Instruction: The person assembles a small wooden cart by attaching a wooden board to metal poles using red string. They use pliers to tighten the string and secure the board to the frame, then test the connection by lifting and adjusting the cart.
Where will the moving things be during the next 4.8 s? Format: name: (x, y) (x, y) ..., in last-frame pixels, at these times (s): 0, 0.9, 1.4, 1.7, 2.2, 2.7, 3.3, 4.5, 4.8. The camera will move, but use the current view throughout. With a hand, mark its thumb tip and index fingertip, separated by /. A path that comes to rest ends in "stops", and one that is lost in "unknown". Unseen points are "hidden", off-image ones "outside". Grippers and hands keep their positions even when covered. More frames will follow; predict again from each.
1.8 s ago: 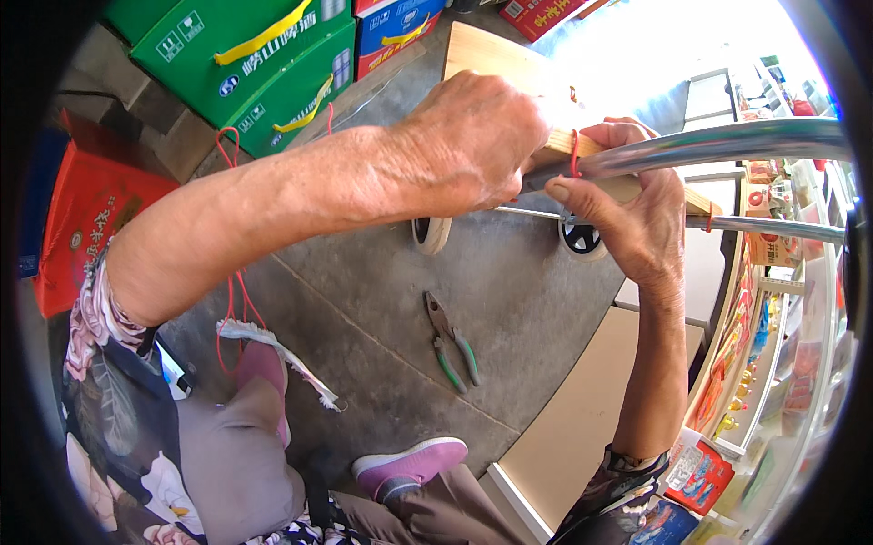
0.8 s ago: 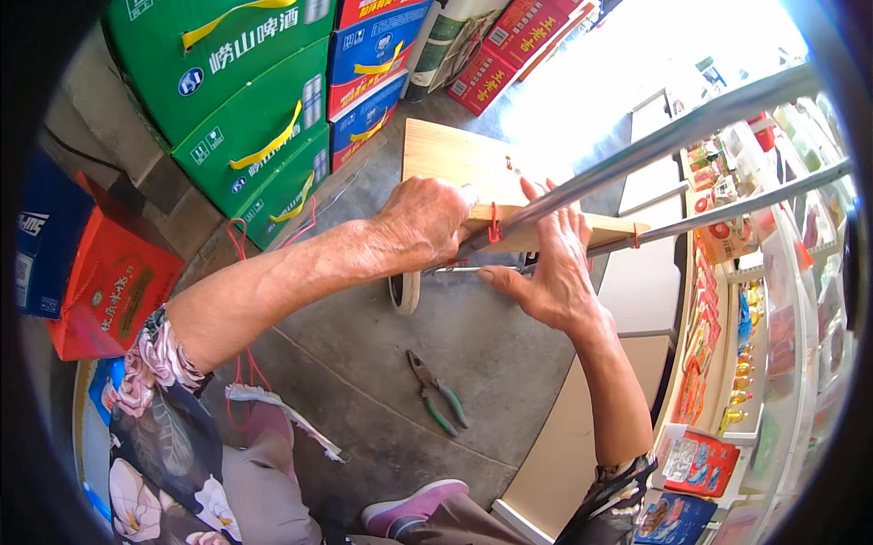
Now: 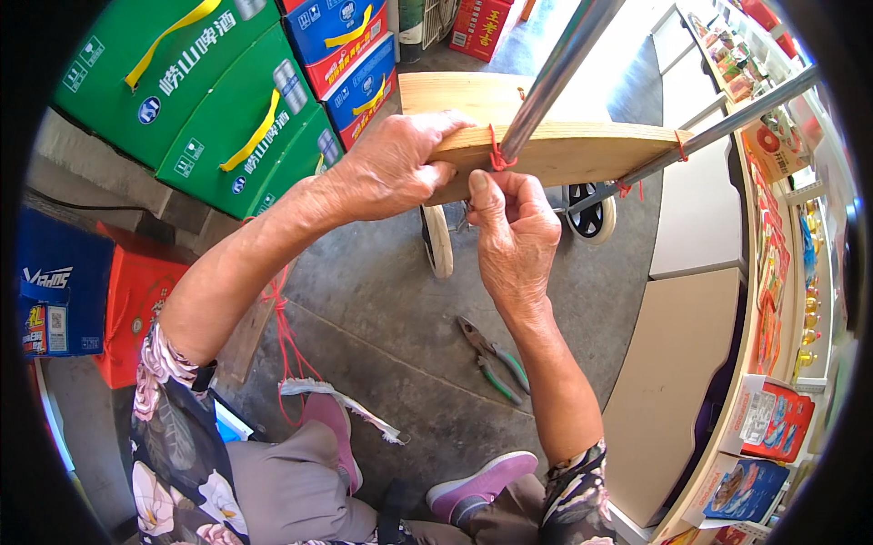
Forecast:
wooden cart with metal poles and wheels: (557, 155) (605, 149) (602, 146) (582, 184) (569, 171) (576, 175) (584, 170) (609, 155) (605, 155)
green-handled pliers: (488, 356) (488, 356) (488, 356) (485, 353) (520, 367) (584, 357) (575, 333) (585, 332) (581, 327)
left hand: (453, 166)/(473, 128) (537, 249)/(546, 197) (523, 251)/(532, 179) (540, 216)/(552, 143) (546, 230)/(566, 170) (558, 248)/(557, 177) (558, 237)/(561, 174) (510, 264)/(559, 176) (514, 262)/(567, 178)
right hand: (477, 178)/(482, 181) (602, 212)/(576, 217) (490, 387)/(514, 358) (488, 381)/(501, 351) (505, 401)/(495, 378) (570, 449)/(522, 355) (570, 427)/(514, 340) (563, 406)/(532, 359) (549, 395)/(539, 377)

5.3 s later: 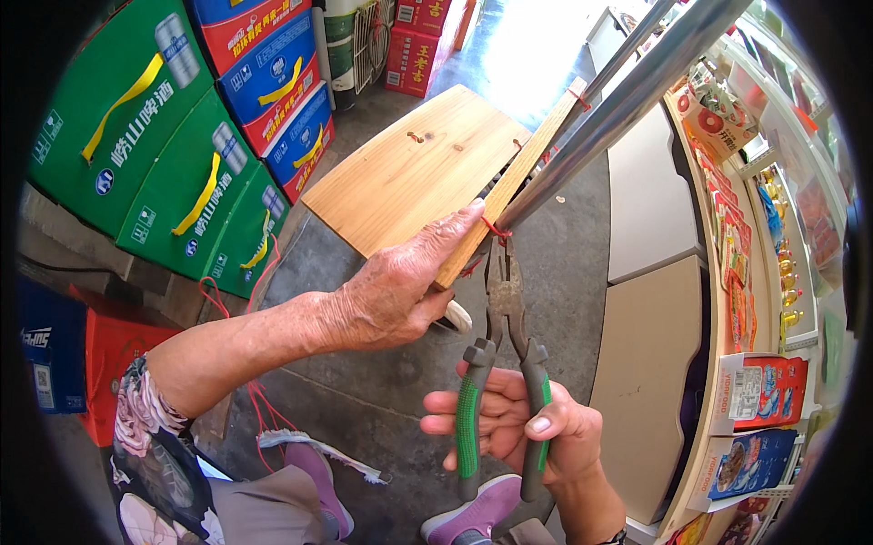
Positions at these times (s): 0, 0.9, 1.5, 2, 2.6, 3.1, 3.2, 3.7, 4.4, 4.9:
wooden cart with metal poles and wheels: (516, 177) (518, 162) (514, 167) (518, 166) (513, 164) (514, 158) (514, 157) (513, 154) (519, 175) (527, 182)
green-handled pliers: (505, 347) (540, 347) (528, 378) (544, 361) (544, 344) (559, 326) (559, 328) (551, 321) (552, 342) (539, 367)
left hand: (445, 288)/(480, 203) (439, 284)/(476, 208) (460, 289)/(483, 208) (489, 310)/(477, 276) (527, 323)/(493, 302) (531, 307)/(509, 301) (527, 308)/(507, 305) (506, 310)/(507, 302) (464, 287)/(479, 223) (485, 309)/(497, 234)
right hand: (540, 429)/(457, 371) (584, 371)/(505, 378) (556, 451)/(480, 397) (608, 460)/(504, 396) (624, 430)/(502, 384) (644, 363)/(517, 365) (635, 359)/(515, 370) (630, 352)/(514, 370) (600, 403)/(521, 393) (540, 425)/(517, 407)

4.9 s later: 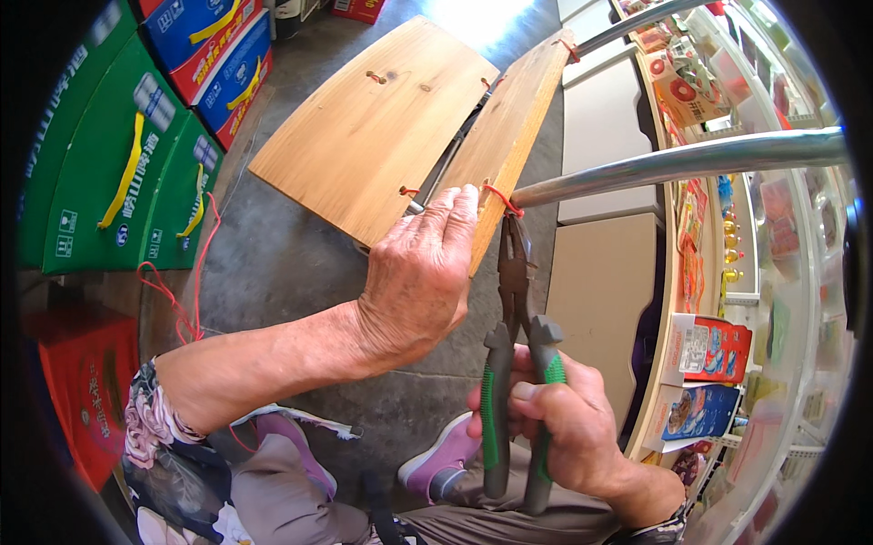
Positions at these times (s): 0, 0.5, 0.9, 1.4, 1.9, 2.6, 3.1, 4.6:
wooden cart with metal poles and wheels: (505, 134) (501, 126) (522, 112) (480, 135) (483, 128) (461, 132) (483, 105) (464, 125)
green-handled pliers: (518, 341) (495, 362) (455, 320) stops
left hand: (449, 263)/(468, 189) (426, 238)/(443, 170) (453, 244)/(438, 168) (422, 235)/(419, 187) (424, 237)/(417, 183) (407, 231)/(406, 173) (511, 183)/(515, 120) (405, 205)/(418, 132)
right hand: (521, 396)/(492, 371) (508, 429)/(481, 378) (465, 346)/(471, 324) (474, 212)/(477, 166) (472, 196)/(479, 183) (443, 212)/(470, 160) (456, 198)/(462, 178) (474, 179)/(477, 178)

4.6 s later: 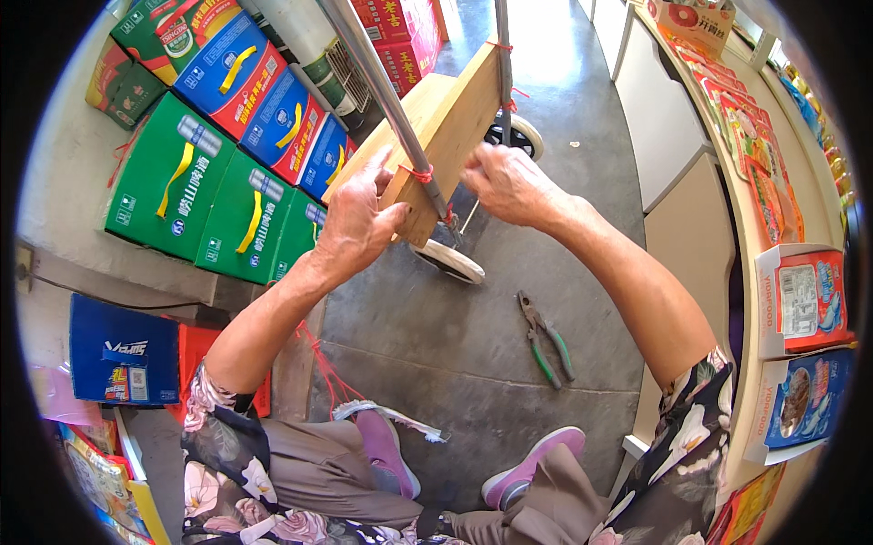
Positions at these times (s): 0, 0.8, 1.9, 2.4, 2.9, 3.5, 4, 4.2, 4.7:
wooden cart with metal poles and wheels: (443, 143) (449, 134) (476, 127) (477, 131) (478, 132) (481, 130) (477, 129) (475, 125) (473, 123)
red string tie: (510, 105) (510, 105) (510, 105) (513, 161) (492, 161) (498, 161) (512, 158) (518, 149) (517, 147)
left hand: (408, 208)/(405, 160) (382, 224)/(403, 176) (374, 139)/(366, 135) (385, 141)/(370, 138) (388, 142)/(377, 140) (386, 142)/(368, 139) (384, 141)/(375, 138) stops
right hand: (467, 178)/(480, 179) (513, 171)/(510, 171) (587, 130)/(590, 129) (570, 163)/(574, 159) (568, 156)/(576, 160) (584, 153)/(578, 159) (567, 155)/(573, 156) (560, 157)/(565, 159) (563, 158)/(564, 157)

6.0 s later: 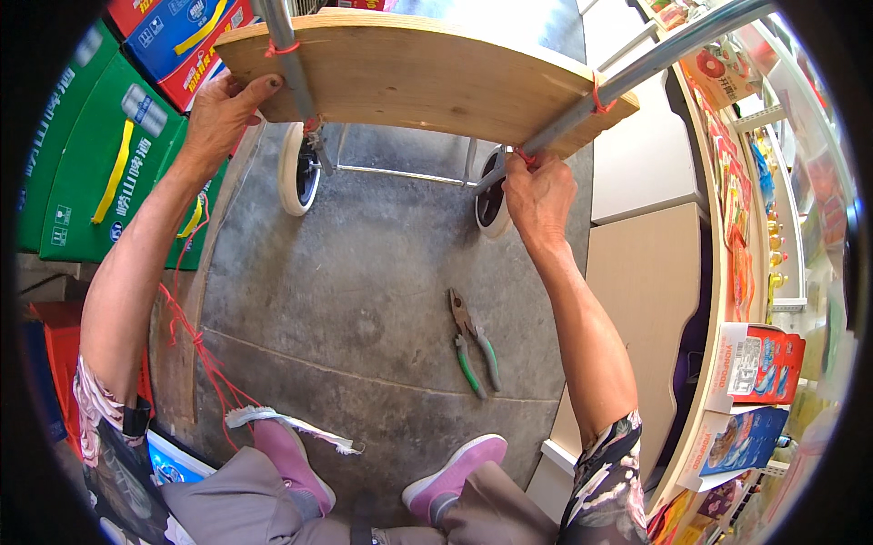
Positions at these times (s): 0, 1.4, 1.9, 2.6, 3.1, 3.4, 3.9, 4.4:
left hand: (273, 79)/(268, 74) (262, 86)/(255, 82) (255, 79)/(248, 72) (251, 79)/(248, 71) (255, 82)/(251, 72) stops
right hand: (514, 152)/(523, 163) (526, 166)/(521, 177) (520, 163)/(513, 170) (527, 156)/(519, 159) (527, 153)/(535, 153) (555, 141)/(554, 149) (553, 193)/(546, 191) (542, 183)/(543, 167)

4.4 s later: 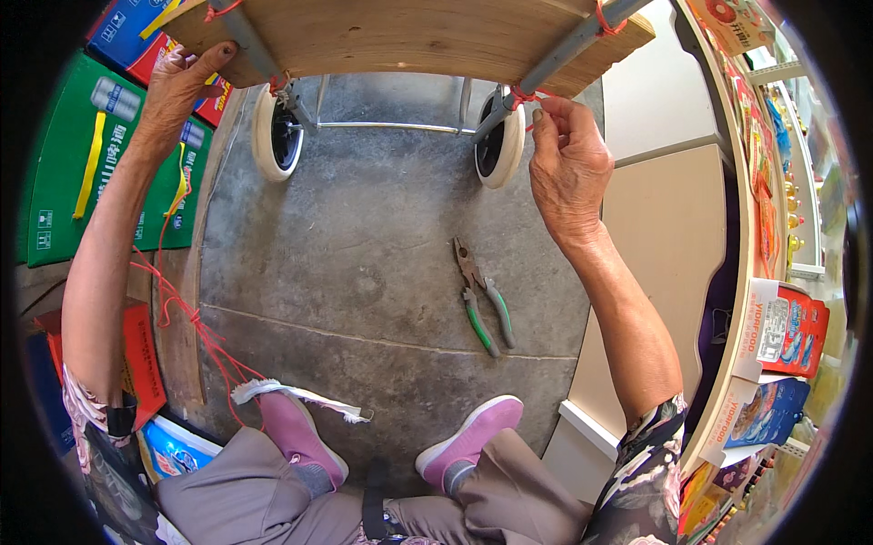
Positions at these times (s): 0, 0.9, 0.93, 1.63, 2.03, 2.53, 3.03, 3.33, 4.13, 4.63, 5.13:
wooden cart with metal poles and wheels: (396, 34) (389, 29) (390, 30) (393, 28) (391, 29) (390, 26) (384, 16) (395, 19) (399, 20) (391, 20) (385, 15)
left hand: (227, 48)/(224, 40) (217, 51)/(217, 42) (217, 51)/(216, 42) (221, 48)/(219, 39) (221, 47)/(220, 39) (220, 46)/(218, 40) (212, 52)/(208, 42) (220, 61)/(218, 45) (236, 55)/(232, 46) (250, 72)/(248, 56) (289, 76)/(258, 45)
right hand: (546, 115)/(546, 99) (539, 142)/(537, 156) (538, 150)/(536, 164) (537, 113)/(550, 98) (534, 110)/(525, 114) (526, 107)/(519, 118) (526, 97)/(534, 84) (525, 89)/(529, 88) (495, 121)/(495, 109) (533, 85)/(535, 83) (545, 76)/(542, 94)

